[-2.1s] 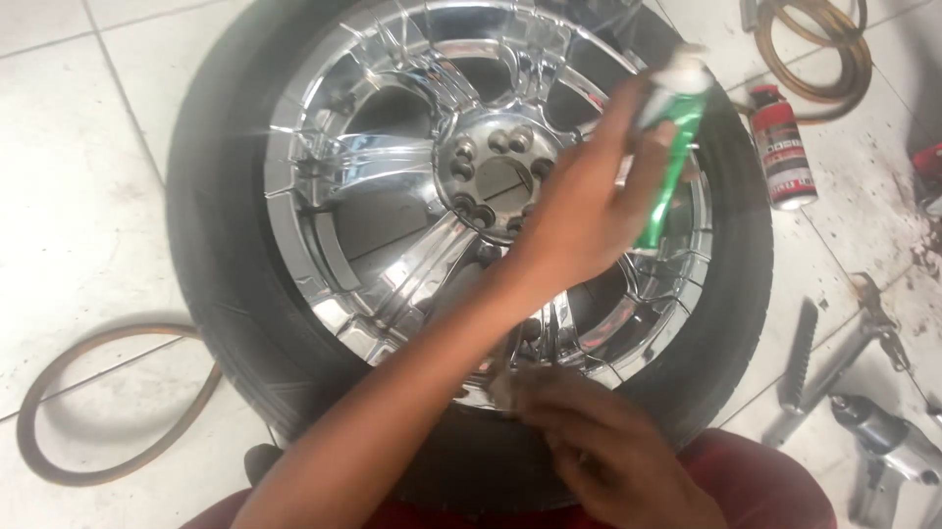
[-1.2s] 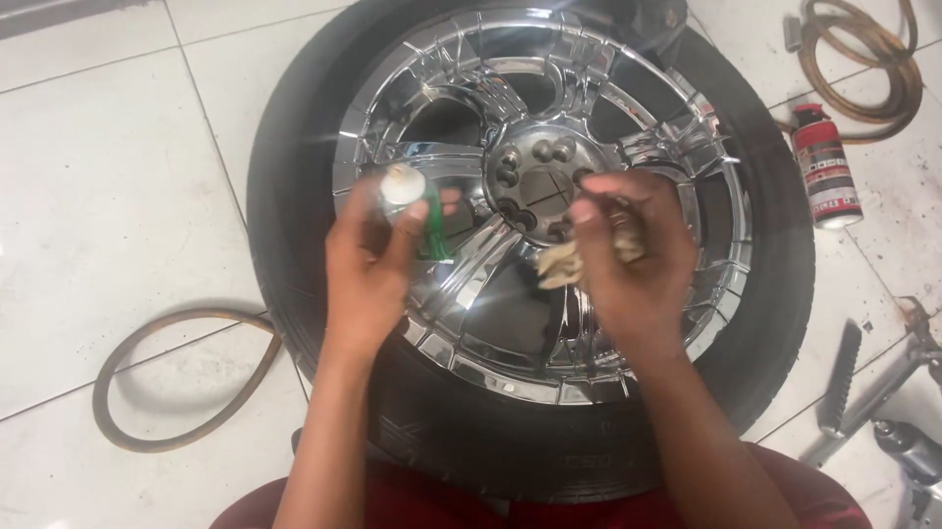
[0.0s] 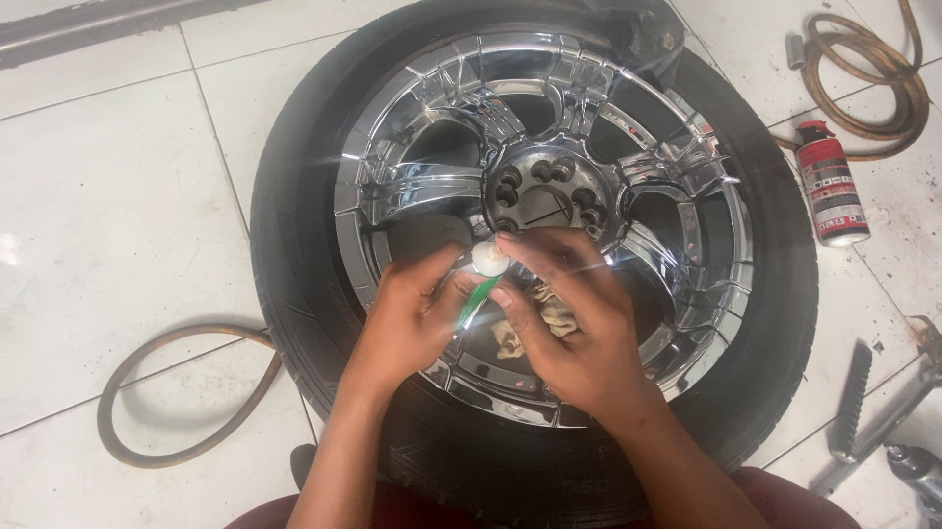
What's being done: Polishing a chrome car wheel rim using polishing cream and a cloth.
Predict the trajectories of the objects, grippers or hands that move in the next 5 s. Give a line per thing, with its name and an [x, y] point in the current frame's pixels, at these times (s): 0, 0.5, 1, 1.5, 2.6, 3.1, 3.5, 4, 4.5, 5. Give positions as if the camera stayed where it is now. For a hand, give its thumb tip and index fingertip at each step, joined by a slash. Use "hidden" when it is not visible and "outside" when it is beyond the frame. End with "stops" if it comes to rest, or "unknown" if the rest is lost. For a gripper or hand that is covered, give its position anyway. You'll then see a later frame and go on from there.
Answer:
green and white polishing cream tube: [483, 279] [484, 279] [483, 280] [263, 213] [196, 222] [203, 218] [199, 215] [202, 207] [208, 207] [220, 207]
small crumpled beige cloth: [536, 317] [528, 325] [528, 329] [452, 344] [481, 236] [556, 167] [532, 162] hidden hidden hidden
left hand: [480, 274]/[480, 268] [479, 275]/[474, 271] [478, 278]/[476, 270] [234, 186]/[251, 170] [163, 207]/[189, 197] [179, 201]/[203, 193] [176, 201]/[204, 191] [179, 194]/[203, 184] [187, 194]/[210, 186] [202, 194]/[225, 188]
right hand: [496, 296]/[500, 239] [494, 292]/[496, 239] [499, 297]/[493, 243] [428, 298]/[477, 207] [462, 213]/[439, 170] [510, 220]/[437, 214] [491, 231]/[423, 219] [484, 191]/[410, 209] [484, 224]/[412, 232] [499, 198]/[427, 217]

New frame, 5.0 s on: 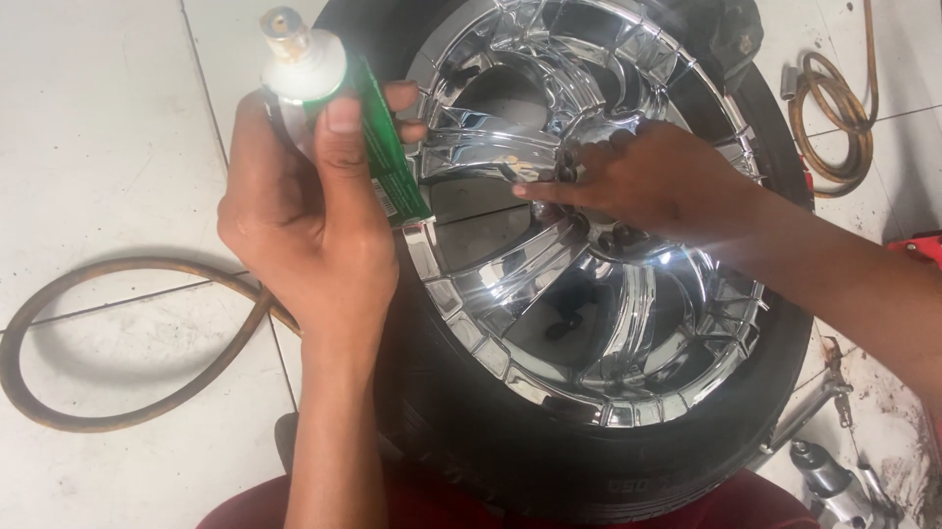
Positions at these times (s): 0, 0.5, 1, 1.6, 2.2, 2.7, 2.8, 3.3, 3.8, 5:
green and white polishing cream tube: [350, 128] [349, 118] [348, 114] [368, 119] [367, 120] [365, 114] [367, 114] [366, 119] [350, 117] [365, 88]
small crumpled beige cloth: hidden hidden hidden hidden hidden hidden hidden [466, 309] [454, 241] [601, 176]
left hand: [343, 101]/[353, 93] [343, 97]/[349, 87] [347, 96]/[352, 91] [365, 92]/[373, 94] [367, 99]/[370, 88] [365, 97]/[369, 79] [368, 98]/[376, 93] [363, 100]/[366, 81] [352, 100]/[350, 85] [359, 99]/[368, 69]
right hand: [599, 183]/[516, 184] [522, 181]/[440, 162] [542, 207]/[469, 159] [598, 158]/[510, 165] [596, 201]/[493, 168] [551, 205]/[468, 171] [541, 206]/[460, 162] [451, 269]/[447, 203] [440, 189]/[416, 197] [608, 182]/[599, 163]

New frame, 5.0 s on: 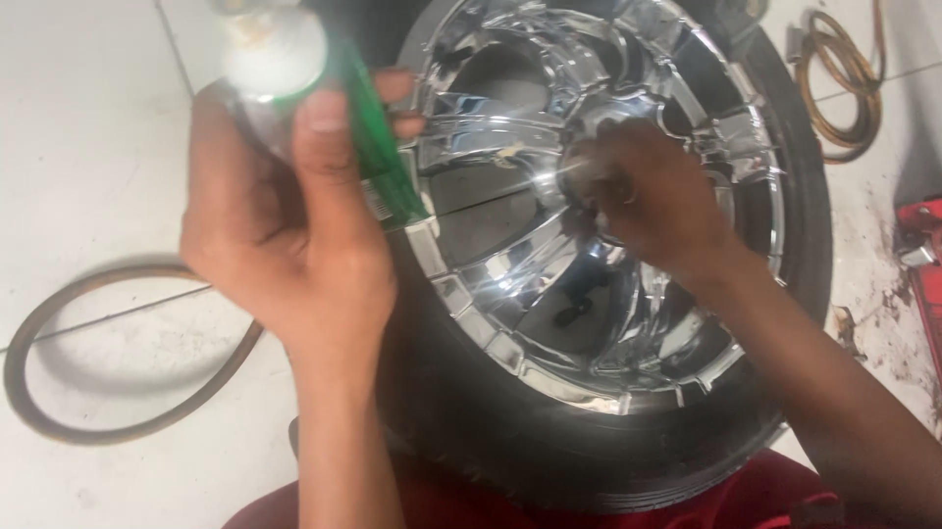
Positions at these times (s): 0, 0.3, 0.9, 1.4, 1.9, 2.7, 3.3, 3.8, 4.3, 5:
green and white polishing cream tube: [327, 110] [331, 119] [314, 130] [337, 149] [373, 127] [322, 115] [359, 173] [347, 187] [339, 184] [351, 185]
small crumpled beige cloth: [580, 179] [542, 178] [446, 166] hidden hidden [512, 164] [500, 161] [479, 157] [465, 164] [533, 184]
left hand: [320, 124]/[330, 88] [327, 134]/[343, 108] [317, 138]/[322, 112] [349, 138]/[350, 129] [360, 131]/[373, 101] [332, 126]/[337, 103] [345, 165]/[358, 118] [338, 153]/[338, 114] [320, 140]/[337, 122] [328, 156]/[346, 129]
right hand: [587, 185]/[578, 167] [558, 188]/[555, 170] [481, 200]/[438, 164] [436, 181]/[429, 165] [434, 178]/[398, 134] [525, 191]/[517, 160] [511, 188]/[502, 137] [472, 185]/[486, 128] [468, 180]/[452, 135] [523, 235]/[517, 167]

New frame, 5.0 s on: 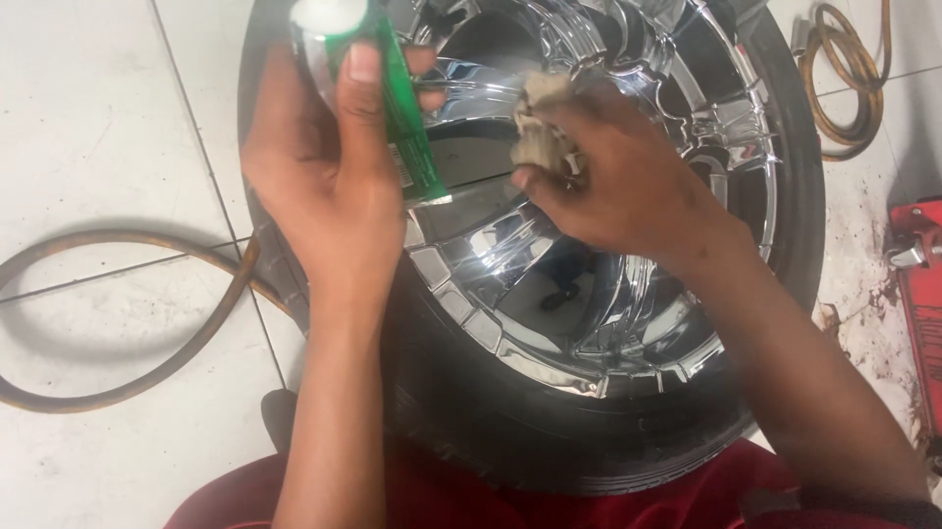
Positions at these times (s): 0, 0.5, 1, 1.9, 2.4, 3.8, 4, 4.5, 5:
green and white polishing cream tube: [375, 91] [386, 93] [449, 120] [384, 119] [368, 201] [470, 262] [485, 286] [602, 309] [580, 317]
small crumpled beige cloth: [545, 129] [526, 129] [512, 130] [490, 131] [507, 154] [559, 258] [548, 269] [641, 309] [617, 315]
left hand: [357, 54]/[373, 42] [375, 54]/[394, 47] [455, 85]/[458, 73] [370, 84]/[366, 58] [333, 160]/[337, 124] [472, 261]/[428, 213] [478, 294]/[456, 243] [581, 340]/[585, 292] [560, 339]/[570, 286]
right hand: [534, 182]/[530, 112] [527, 153]/[561, 102] [464, 149]/[454, 145] [492, 129]/[474, 113] [518, 171]/[526, 125] [565, 260]/[587, 252] [555, 273]/[570, 255] [656, 317]/[653, 313] [624, 322]/[623, 307]

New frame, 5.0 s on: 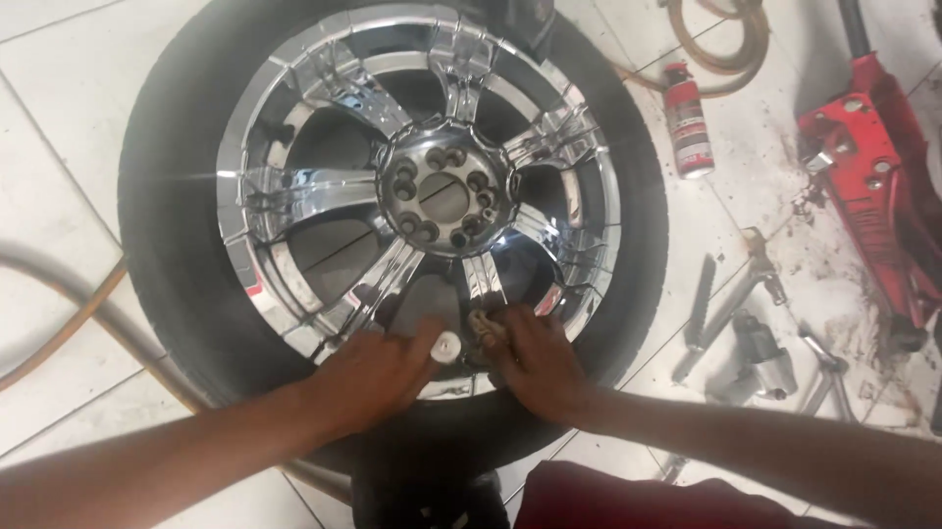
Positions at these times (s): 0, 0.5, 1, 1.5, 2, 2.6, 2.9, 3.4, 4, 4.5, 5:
green and white polishing cream tube: [445, 348] [415, 366] [387, 403] [367, 397] [381, 418] [457, 369] [468, 370] [476, 364] [475, 363] [470, 360] [465, 356]
small crumpled beige cloth: [487, 332] [495, 348] [352, 309] hidden hidden [510, 331] [516, 350] [524, 357] [524, 357] [522, 358] [515, 352]
left hand: [430, 371]/[430, 327] [399, 392]/[410, 340] [404, 401]/[406, 380] [374, 391]/[371, 361] [400, 389]/[384, 381] [460, 382]/[453, 356] [461, 385]/[461, 358] [461, 381]/[460, 365] [458, 378]/[458, 365] [456, 374]/[454, 365] [453, 373]/[450, 357]
right hand: [489, 338]/[495, 322] [502, 359]/[496, 340] [348, 302]/[346, 281] [386, 267]/[382, 263] [318, 302]/[310, 293] [517, 335]/[490, 315] [499, 377]/[487, 327] [493, 377]/[490, 335] [488, 375]/[487, 335] [487, 371]/[485, 334] [486, 371]/[477, 336]

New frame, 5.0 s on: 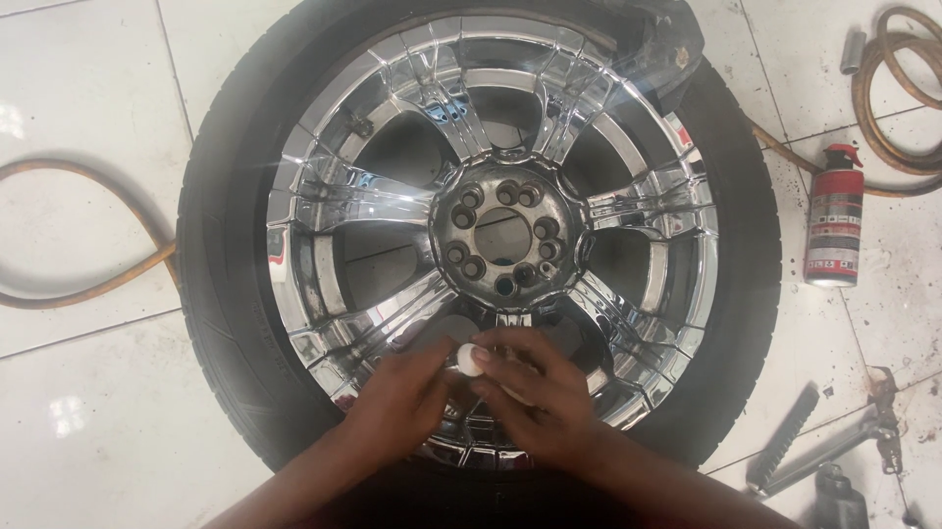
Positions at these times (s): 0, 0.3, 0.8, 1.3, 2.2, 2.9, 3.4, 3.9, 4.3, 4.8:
green and white polishing cream tube: [468, 363] [388, 362] [389, 358] [398, 361] [395, 372] [401, 375] [403, 370] [408, 371] [413, 376] [414, 377]
small crumpled beige cloth: [515, 382] [514, 296] hidden hidden hidden hidden [443, 305] [427, 291] [458, 325] [443, 316]
left hand: [449, 376]/[452, 358] [384, 361]/[392, 353] [386, 356]/[388, 340] [394, 364]/[391, 345] [405, 379]/[407, 348] [406, 376]/[410, 349] [402, 373]/[409, 343] [408, 374]/[412, 346] [416, 382]/[418, 353] [411, 377]/[419, 355]
right hand: [477, 390]/[476, 350] [486, 314]/[492, 239] [407, 291]/[450, 243] [409, 256]/[438, 230] [405, 278]/[441, 217] [481, 258]/[461, 211] [407, 251]/[450, 214] [402, 272]/[447, 183] [407, 270]/[456, 226] [394, 244]/[442, 225]

